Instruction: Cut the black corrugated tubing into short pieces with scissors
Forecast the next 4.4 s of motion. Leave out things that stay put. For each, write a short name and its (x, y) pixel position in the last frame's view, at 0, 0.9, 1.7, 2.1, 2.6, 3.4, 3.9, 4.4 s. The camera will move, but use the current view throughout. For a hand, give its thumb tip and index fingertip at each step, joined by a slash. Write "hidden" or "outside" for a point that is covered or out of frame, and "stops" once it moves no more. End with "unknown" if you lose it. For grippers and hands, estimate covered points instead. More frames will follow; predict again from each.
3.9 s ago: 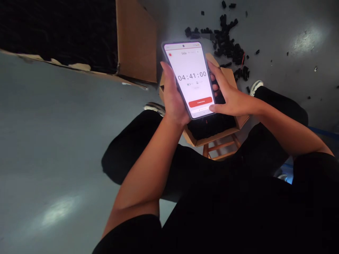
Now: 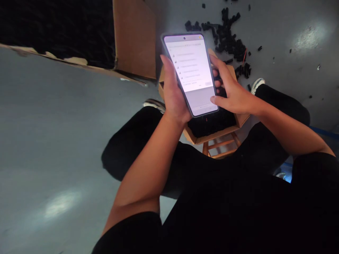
smartphone: (193, 74) (207, 85) (201, 82) stops
left hand: (150, 42)/(206, 48) (181, 57)/(217, 68) (166, 49)/(212, 59) (170, 50)/(211, 60) (170, 51)/(213, 61) stops
right hand: (209, 100)/(202, 55) (209, 74)/(218, 72) (211, 92)/(209, 71) (211, 93)/(208, 68) (214, 93)/(209, 71) stops

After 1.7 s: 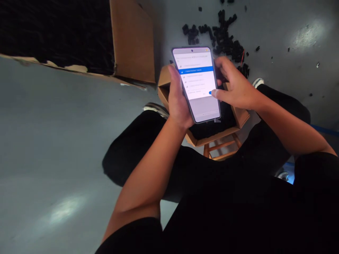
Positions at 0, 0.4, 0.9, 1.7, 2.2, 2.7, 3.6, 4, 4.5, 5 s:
left hand: (161, 54)/(208, 62) (164, 55)/(207, 63) (164, 56)/(210, 63) (165, 55)/(210, 63) (166, 55)/(208, 62) (166, 57)/(208, 62) (165, 56)/(210, 63) (170, 57)/(210, 63) (168, 56)/(211, 63) (161, 64)/(206, 64)

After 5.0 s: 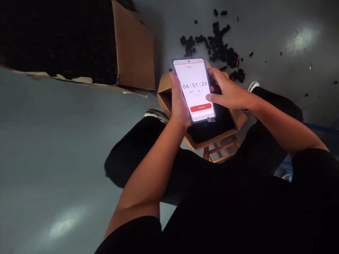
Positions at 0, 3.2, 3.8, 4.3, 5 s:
left hand: (157, 72)/(199, 70) (223, 144)/(221, 138) (219, 141)/(216, 137) (212, 125)/(208, 124) (209, 120)/(207, 121)
right hand: (207, 100)/(199, 79) (263, 131)/(279, 112) (273, 105)/(279, 107) (268, 126)/(287, 123) (267, 129)/(281, 118)

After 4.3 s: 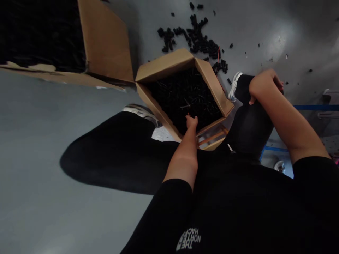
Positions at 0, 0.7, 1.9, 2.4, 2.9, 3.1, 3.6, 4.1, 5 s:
black and orange scissors: hidden hidden (169, 77) (185, 62) (190, 53) (187, 51) (190, 54) (192, 61) (200, 71)
short black corrugated tube: hidden hidden hidden hidden hidden (170, 111) (163, 83) hidden hidden
left hand: (200, 116)/(196, 116) (196, 112)/(194, 114) (172, 97)/(163, 96) (169, 100)/(166, 100) (176, 118)/(177, 116) (174, 115)/(174, 110) (174, 91)/(162, 78) (171, 110)/(168, 82) (161, 100)/(162, 97)
right hand: (250, 103)/(266, 97) (249, 107)/(260, 93) (192, 90)/(182, 83) (197, 80)/(196, 69) (207, 68)/(198, 53) (205, 66)/(197, 51) (201, 74)/(203, 57) (198, 76)/(200, 64) (208, 78)/(209, 72)

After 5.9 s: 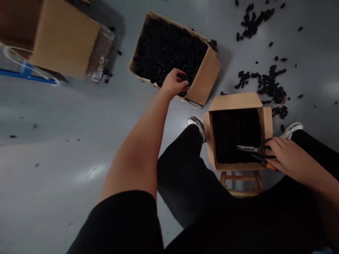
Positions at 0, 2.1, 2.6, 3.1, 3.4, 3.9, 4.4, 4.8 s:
black and orange scissors: (256, 150) (272, 135) (271, 154) (269, 155) (269, 156) (266, 157) (263, 144) (259, 145)
short black corrugated tube: (183, 78) (254, 145) (251, 150) (250, 150) (250, 150) (253, 154) (251, 140) (258, 144)
left hand: (191, 82)/(188, 75) (254, 163)/(252, 139) (258, 165)/(247, 144) (253, 163)/(247, 144) (253, 164)/(249, 145) (258, 168)/(253, 146) (258, 142)/(243, 135) (260, 144)/(246, 145)
right hand: (266, 156)/(265, 151) (269, 149)/(276, 137) (273, 173)/(274, 160) (273, 176)/(273, 161) (275, 177)/(274, 163) (267, 173)/(273, 166) (259, 159)/(266, 152) (252, 159)/(257, 149)

